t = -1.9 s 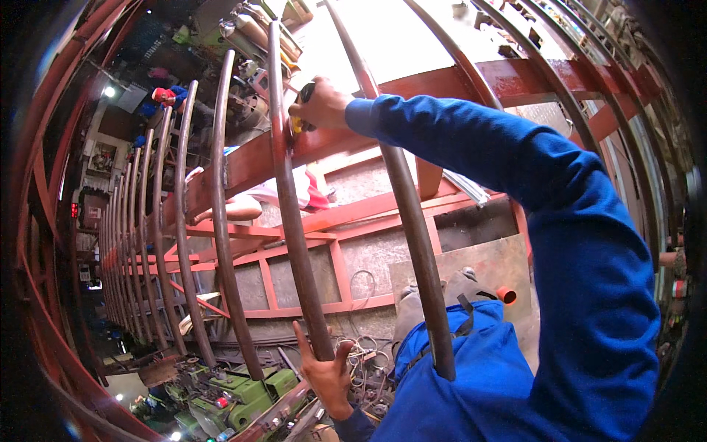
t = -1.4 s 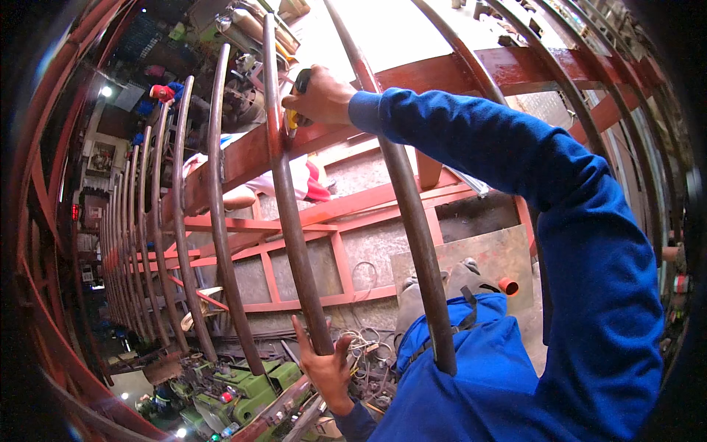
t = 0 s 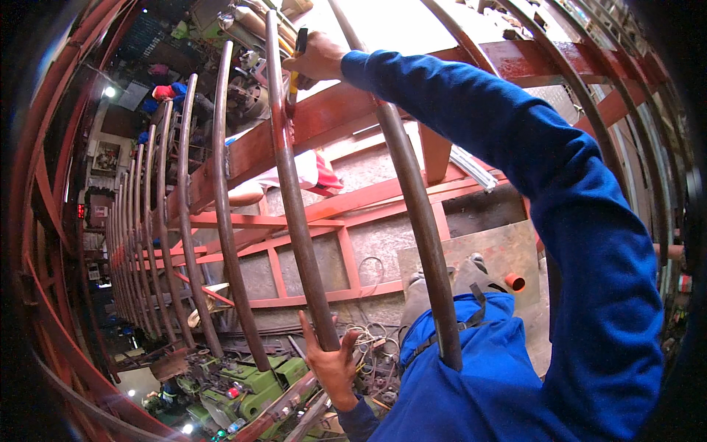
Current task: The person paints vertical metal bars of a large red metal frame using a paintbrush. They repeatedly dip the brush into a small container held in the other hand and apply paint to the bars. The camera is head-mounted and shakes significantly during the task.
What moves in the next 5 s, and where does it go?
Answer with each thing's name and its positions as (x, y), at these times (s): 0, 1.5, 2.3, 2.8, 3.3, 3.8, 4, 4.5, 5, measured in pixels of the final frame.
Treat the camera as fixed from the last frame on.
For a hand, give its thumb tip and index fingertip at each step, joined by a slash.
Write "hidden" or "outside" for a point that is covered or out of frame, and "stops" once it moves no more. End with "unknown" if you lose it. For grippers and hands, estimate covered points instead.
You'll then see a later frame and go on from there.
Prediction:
yellow and black handled paintbrush: (295, 73) (278, 118) (294, 112) (256, 108) (275, 109) (299, 93) (259, 101) (277, 92) (284, 90)
right hand: (273, 69)/(294, 70) (264, 110)/(279, 97) (285, 108)/(295, 99) (240, 105)/(250, 94) (261, 106)/(267, 89) (284, 95)/(294, 82) (250, 101)/(265, 95) (262, 89)/(279, 81) (276, 85)/(283, 77)

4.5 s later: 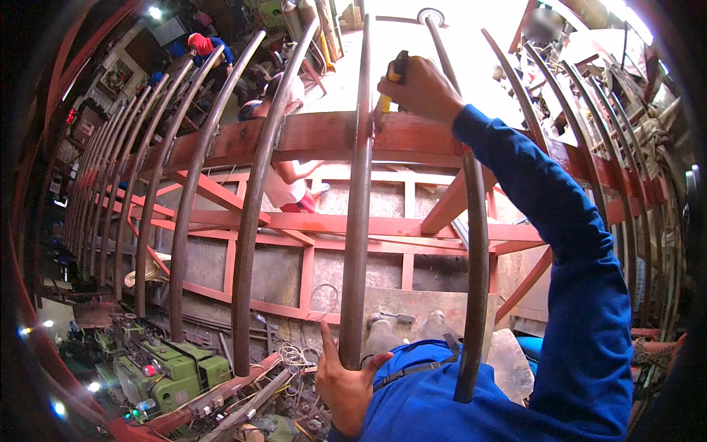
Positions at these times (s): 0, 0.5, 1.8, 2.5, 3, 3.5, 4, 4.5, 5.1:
yellow and black handled paintbrush: (388, 93) (390, 95) (351, 77) (295, 101) (288, 102) (286, 134) (294, 116) (295, 110) (306, 138)
left hand: (396, 354)/(318, 325) (395, 356)/(318, 326) (397, 357)/(325, 328) (397, 354)/(323, 320) (399, 342)/(328, 312) (397, 335)/(324, 303) (400, 335)/(325, 303) (400, 339)/(326, 306) (398, 342)/(328, 311)
right hand: (378, 82)/(393, 84) (387, 86)/(393, 82) (333, 69)/(350, 65) (287, 101)/(297, 90) (299, 100)/(298, 92) (293, 142)/(287, 134) (304, 119)/(296, 112) (306, 113)/(308, 104) (313, 141)/(309, 135)

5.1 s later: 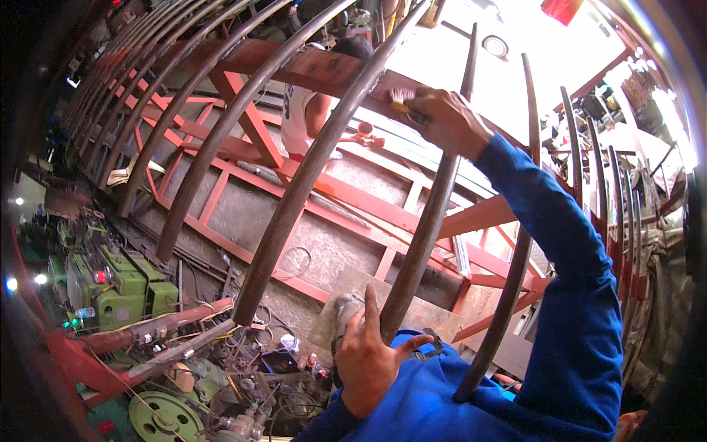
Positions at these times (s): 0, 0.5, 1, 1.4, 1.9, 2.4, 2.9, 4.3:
yellow and black handled paintbrush: (405, 107) (418, 116) (434, 112) (443, 89) (450, 76) (449, 79) (442, 93) (437, 97)
left hand: (430, 340)/(368, 290) (432, 339)/(367, 288) (434, 340)/(368, 287) (435, 322)/(377, 275) (268, 272)/(228, 254) (289, 259)/(245, 237) (306, 265)/(252, 233) (298, 269)/(244, 241)
right hand: (411, 114)/(408, 106) (426, 126)/(424, 117) (432, 116)/(439, 113) (440, 87)/(450, 88) (439, 66)/(451, 69) (434, 62)/(446, 63) (420, 76)/(434, 77) (420, 98)/(431, 94)

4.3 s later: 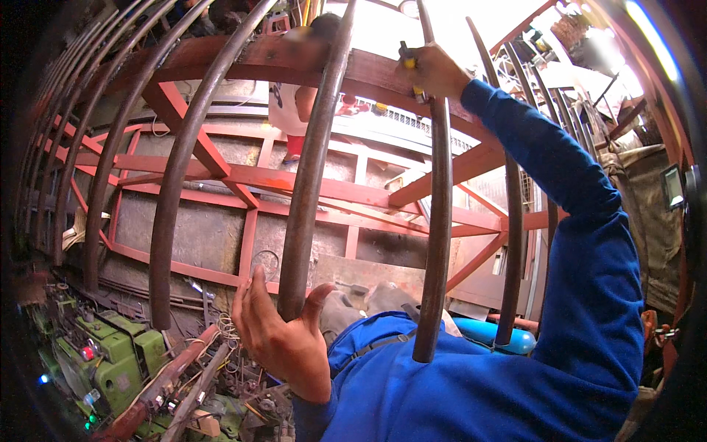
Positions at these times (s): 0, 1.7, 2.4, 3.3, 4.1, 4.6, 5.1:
yellow and black handled paintbrush: (412, 72) (430, 52) (443, 45) (474, 58) (550, 106) (583, 232) (551, 278)
left hand: (333, 286)/(257, 276) (336, 294)/(265, 281) (334, 292)/(265, 281) (325, 305)/(265, 294) (301, 298)/(248, 289) (288, 305)/(241, 297) (255, 307)/(228, 314)
right hand: (396, 75)/(404, 69) (413, 43)/(420, 43) (442, 26)/(447, 34) (468, 45)/(468, 49) (560, 100)/(551, 97) (595, 243)/(587, 234) (560, 295)/(557, 284)

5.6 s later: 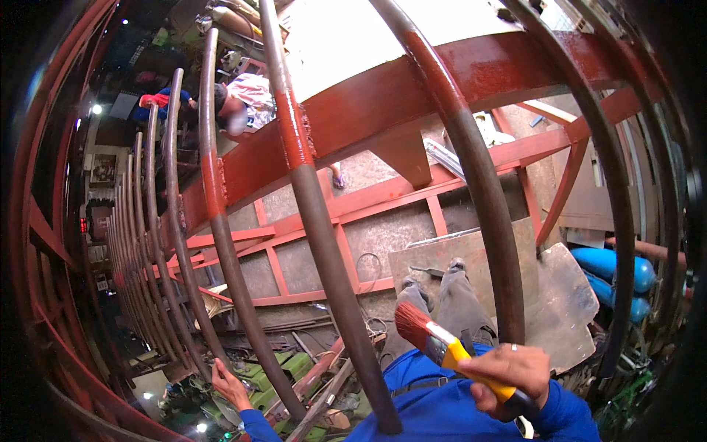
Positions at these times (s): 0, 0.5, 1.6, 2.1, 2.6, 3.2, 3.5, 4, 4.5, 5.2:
yellow and black handled paintbrush: (455, 356) (305, 107) (286, 120) (255, 105) (266, 113) (287, 78) (305, 70) (236, 104) (261, 75) (295, 39)
left hand: (217, 361)/(223, 365) (215, 358)/(224, 363) (216, 358)/(224, 363) (215, 356)/(225, 363) (215, 356)/(223, 361) (216, 354)/(224, 359) (217, 354)/(223, 358) (217, 356)/(223, 360) (221, 358)/(222, 359) (203, 365)/(214, 358)
right hand: (478, 383)/(468, 362) (298, 100)/(308, 96) (278, 116)/(291, 107) (244, 105)/(272, 97) (233, 103)/(260, 88) (257, 59)/(252, 54) (271, 47)/(273, 45) (211, 103)/(230, 86) (237, 72)/(251, 57) (273, 30)/(288, 22)

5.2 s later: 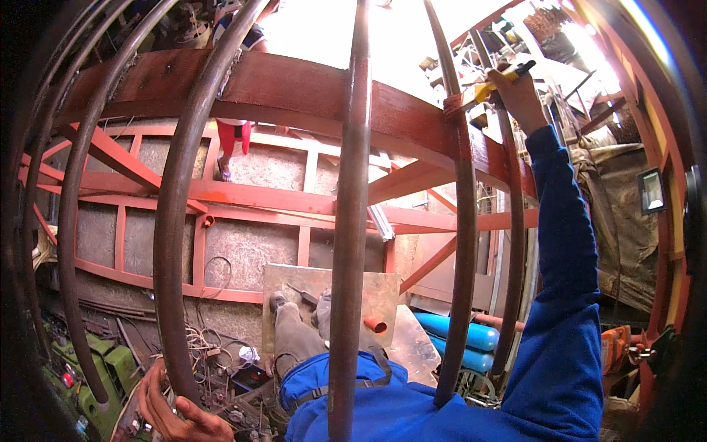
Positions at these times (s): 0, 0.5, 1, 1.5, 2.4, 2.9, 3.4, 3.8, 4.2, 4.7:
yellow and black handled paintbrush: (486, 90) (493, 108) (446, 114) (453, 132) (528, 160) (536, 165) (532, 141) (552, 151) (523, 129) (534, 132)
left hand: (174, 400)/(161, 375) (178, 398)/(161, 374) (181, 404)/(164, 374) (188, 394)/(164, 378) (201, 390)/(168, 378) (201, 386)/(169, 378) (194, 385)/(166, 375) (197, 381)/(164, 372) stops
right hand: (490, 74)/(492, 78) (493, 99)/(497, 88) (436, 105)/(445, 104) (440, 124)/(449, 126) (534, 151)/(533, 149) (537, 151)/(539, 156) (538, 133)/(539, 131) (558, 140)/(557, 142) (519, 120)/(525, 119) (535, 120)/(539, 115)

